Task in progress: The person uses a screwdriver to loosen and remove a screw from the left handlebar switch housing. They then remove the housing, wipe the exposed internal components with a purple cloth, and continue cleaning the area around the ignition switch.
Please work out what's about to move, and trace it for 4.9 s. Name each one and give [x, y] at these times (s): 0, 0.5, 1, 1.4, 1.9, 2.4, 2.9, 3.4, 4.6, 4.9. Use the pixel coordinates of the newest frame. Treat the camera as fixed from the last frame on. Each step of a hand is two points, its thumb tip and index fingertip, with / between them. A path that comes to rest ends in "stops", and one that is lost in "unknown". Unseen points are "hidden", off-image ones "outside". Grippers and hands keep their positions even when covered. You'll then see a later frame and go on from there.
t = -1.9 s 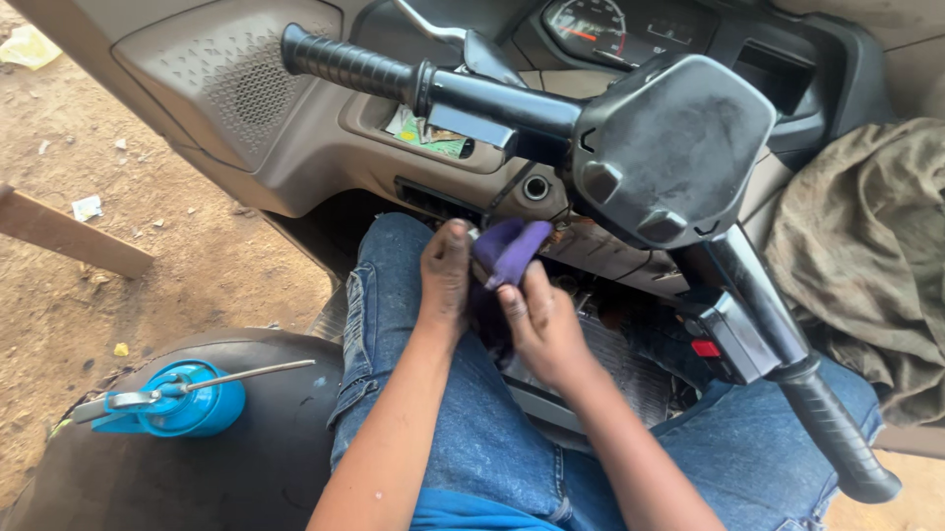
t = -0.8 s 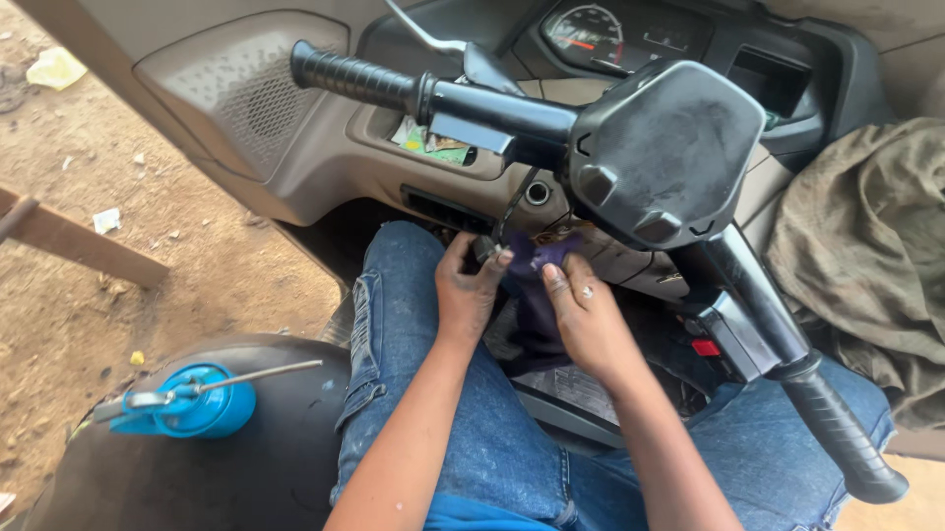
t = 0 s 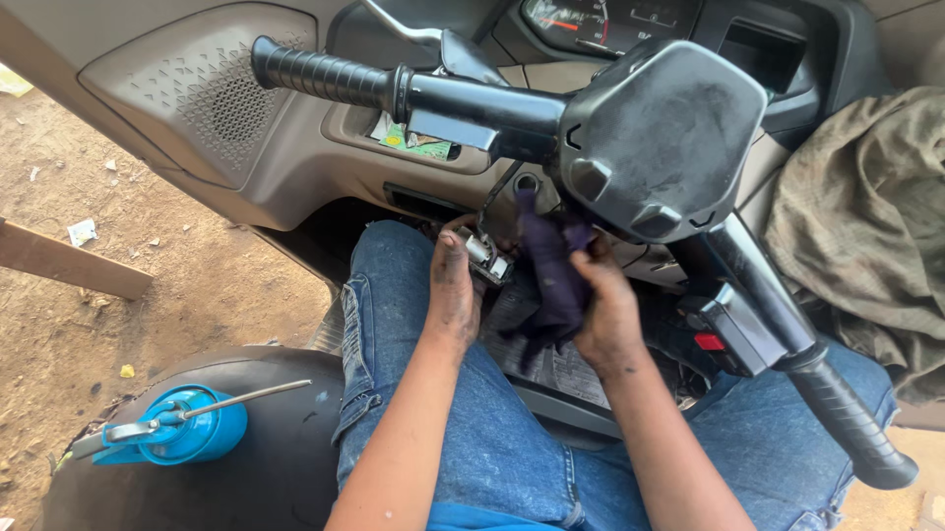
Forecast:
purple cloth: [549, 277] [488, 248] [496, 247] [576, 279] [534, 272] [539, 288] [535, 272] [544, 249] [546, 276] [548, 275]
left hand: [448, 233]/[482, 215] [438, 229]/[480, 232] [479, 249]/[483, 237] [438, 228]/[483, 239] [437, 229]/[478, 229] [435, 225]/[478, 239] [443, 219]/[475, 229] [462, 223]/[497, 233] [447, 218]/[479, 229] [448, 220]/[485, 235]
right hand: [578, 259]/[576, 232] [496, 304]/[498, 272] [512, 302]/[513, 274] [640, 249]/[608, 233] [570, 282]/[559, 237] [559, 262]/[560, 241] [557, 276]/[557, 263] [529, 268]/[550, 255] [569, 287]/[567, 272] [582, 258]/[576, 256]

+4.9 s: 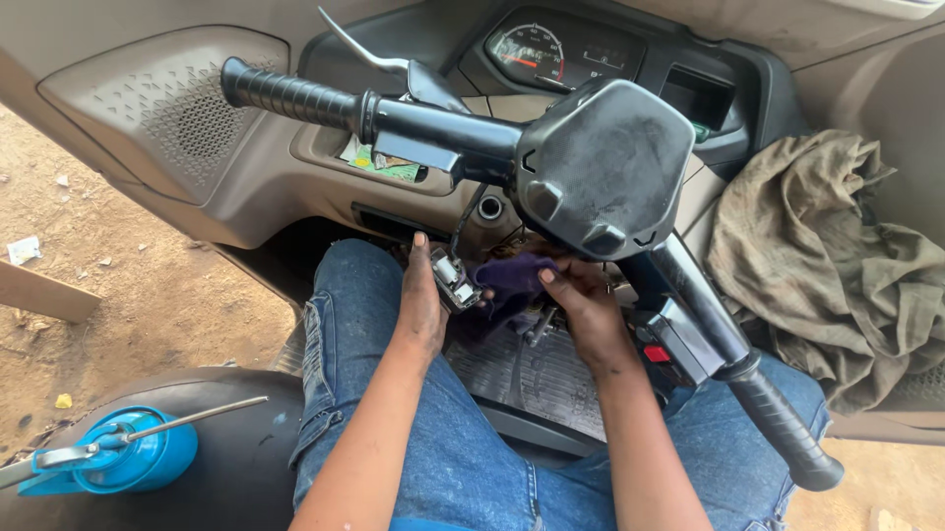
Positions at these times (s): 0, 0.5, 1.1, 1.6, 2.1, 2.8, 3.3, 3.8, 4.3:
purple cloth: [512, 289] [514, 309] [486, 318] [480, 319] [471, 323] [478, 331] [474, 328] [476, 344] [467, 337]
left hand: [416, 236]/[452, 251] [416, 234]/[457, 251] [435, 242]/[468, 238] [445, 244]/[465, 262] [442, 244]/[461, 261] [467, 256]/[467, 262] [463, 259]/[469, 266] [459, 259]/[471, 270] [455, 256]/[468, 265]
right hand: [544, 273]/[538, 271] [529, 264]/[528, 263] [481, 284]/[480, 275] [477, 289]/[475, 271] [475, 297]/[472, 287] [474, 291]/[473, 275] [479, 296]/[471, 278] [476, 292]/[476, 281] [480, 282]/[479, 275]

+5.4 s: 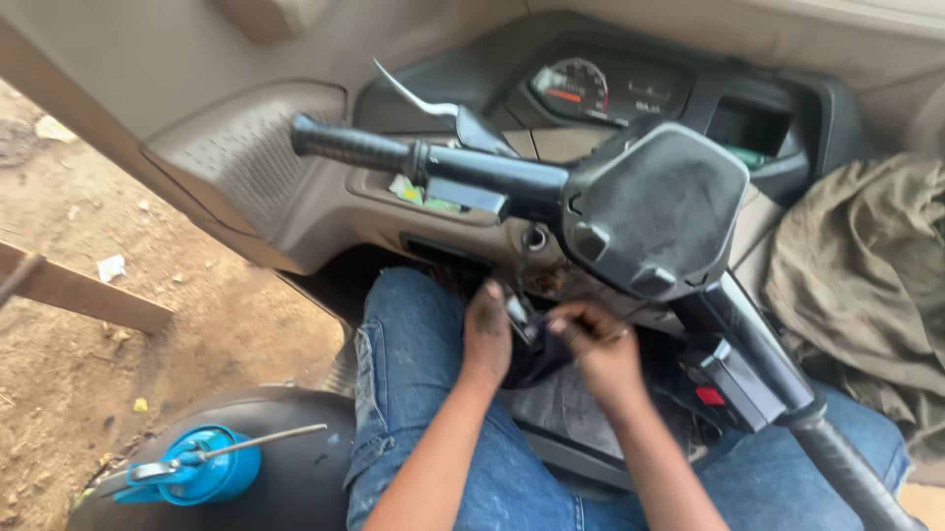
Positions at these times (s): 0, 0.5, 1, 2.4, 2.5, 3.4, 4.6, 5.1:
purple cloth: [540, 354] [544, 349] [515, 369] [513, 359] [512, 361] [509, 367] [521, 347] [558, 329]
black wired switch housing: [518, 314] [512, 316] [511, 311] [507, 307] hidden hidden [497, 310] [509, 305]
left hand: [493, 286]/[513, 295] [479, 285]/[513, 293] [492, 287]/[508, 306] [512, 297]/[508, 307] [508, 294]/[508, 306] [508, 297]/[506, 296] [471, 288]/[492, 288] [467, 279]/[509, 276]
right hand: [559, 327]/[555, 319] [550, 318]/[552, 308] [521, 329]/[521, 312] [521, 329]/[522, 312] [520, 328]/[521, 312] [516, 326]/[517, 311] [546, 329]/[544, 321] [571, 304]/[575, 299]

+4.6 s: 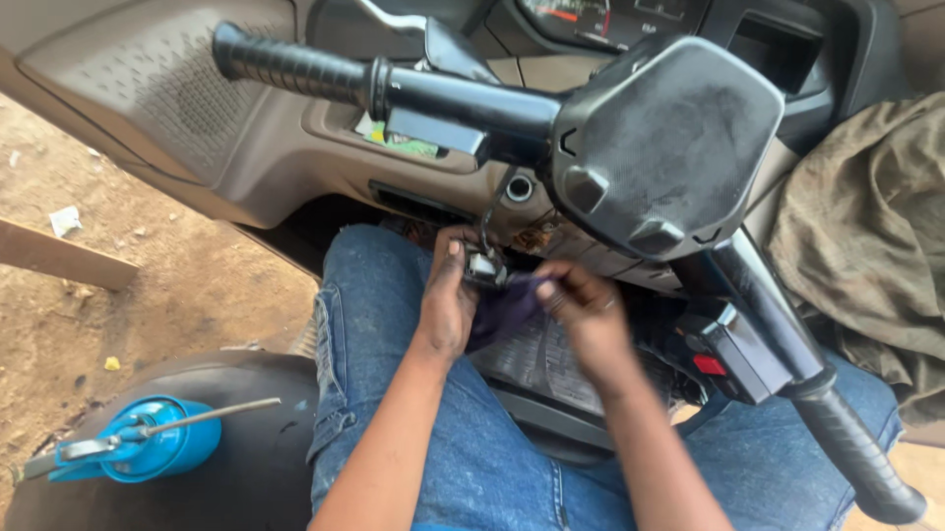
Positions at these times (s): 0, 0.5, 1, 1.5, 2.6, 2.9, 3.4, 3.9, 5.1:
purple cloth: [509, 307] [551, 286] [541, 295] [555, 275] [512, 296] [517, 290] [558, 303] [545, 323] [555, 328]
black wired switch housing: [483, 265] [496, 261] [492, 270] [491, 265] [491, 268] [491, 270] [545, 263] [517, 266] [543, 262]
left hand: [453, 242]/[477, 241] [448, 231]/[496, 227] [455, 240]/[497, 232] [452, 224]/[495, 228] [457, 228]/[487, 236] [450, 235]/[484, 229] [524, 256]/[522, 230] [471, 224]/[520, 216] [511, 237]/[544, 230]
right hand: [537, 287]/[536, 277] [566, 258]/[571, 252] [575, 253]/[580, 245] [580, 249]/[590, 243] [518, 292]/[523, 281] [517, 295]/[522, 282] [616, 256]/[612, 243] [576, 295]/[580, 282] [577, 268]/[586, 259]

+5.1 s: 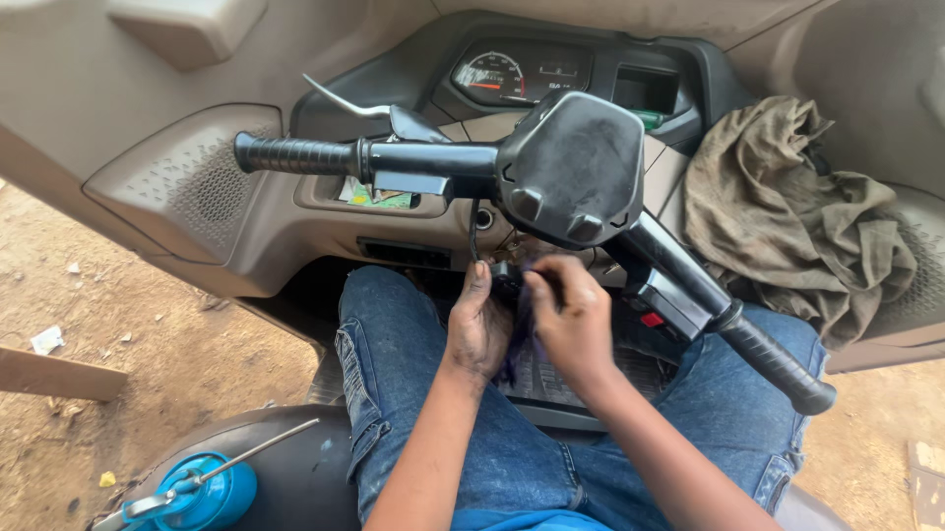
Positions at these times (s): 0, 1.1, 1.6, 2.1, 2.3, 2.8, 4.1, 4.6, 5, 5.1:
purple cloth: [523, 324] [490, 305] [473, 307] [517, 331] [508, 329] [507, 327] [456, 280] [475, 326] [457, 284] [457, 288]
black wired switch housing: [505, 279] [473, 293] [466, 293] [461, 290] [460, 293] [462, 292] [450, 273] [458, 276] [456, 266] [456, 267]
left hand: [477, 264]/[501, 254] [447, 272]/[461, 255] [450, 277]/[461, 264] [425, 265]/[463, 267] [420, 265]/[464, 269] [415, 267]/[465, 271] [422, 259]/[459, 253] [430, 257]/[463, 255] stops
right hand: [530, 275]/[535, 267] [512, 309]/[504, 298] [489, 313]/[488, 304] [543, 289]/[533, 293] [512, 310]/[512, 297] [518, 302]/[515, 292] [477, 289]/[449, 270] [456, 276]/[454, 256] [459, 280]/[452, 264] [468, 282]/[453, 263]

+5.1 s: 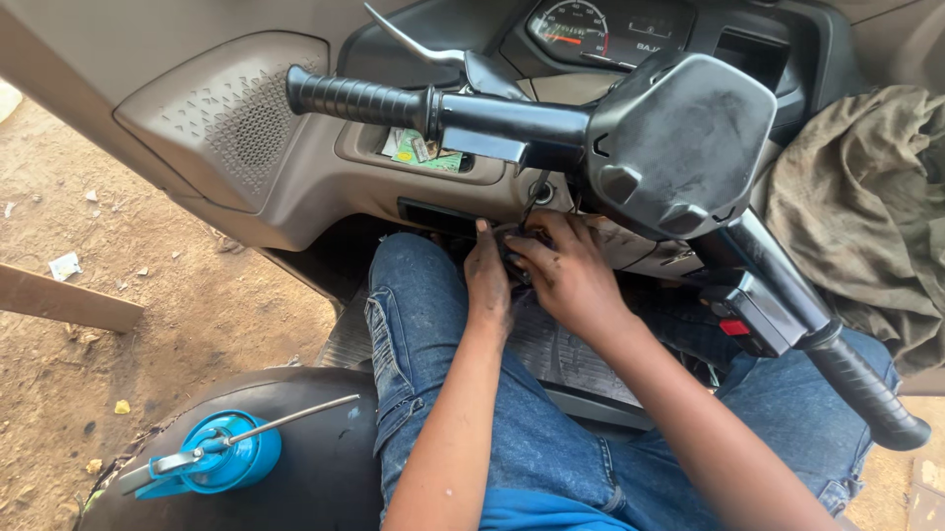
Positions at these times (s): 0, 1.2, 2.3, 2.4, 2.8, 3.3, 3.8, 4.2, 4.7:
purple cloth: [514, 268] [527, 296] [578, 311] [591, 316] [599, 302] [594, 327] [592, 304] [579, 315] [605, 326]
black wired switch housing: [505, 243] [523, 264] [529, 272] [531, 272] [534, 276] [535, 271] [535, 263] stops
left hand: [479, 226]/[517, 229] [509, 234]/[519, 240] [480, 234]/[529, 243] [479, 236]/[525, 245] [483, 235]/[526, 244] [482, 237]/[522, 243] [487, 247]/[483, 231] [421, 202]/[435, 191] [597, 311]/[600, 304]
right hand: [525, 263]/[513, 242] [538, 257]/[524, 245] [626, 268]/[625, 262] [632, 266]/[631, 258] [622, 268]/[618, 261] [642, 253]/[620, 262] [615, 291]/[618, 265] [595, 300]/[595, 272] [643, 286]/[656, 254]

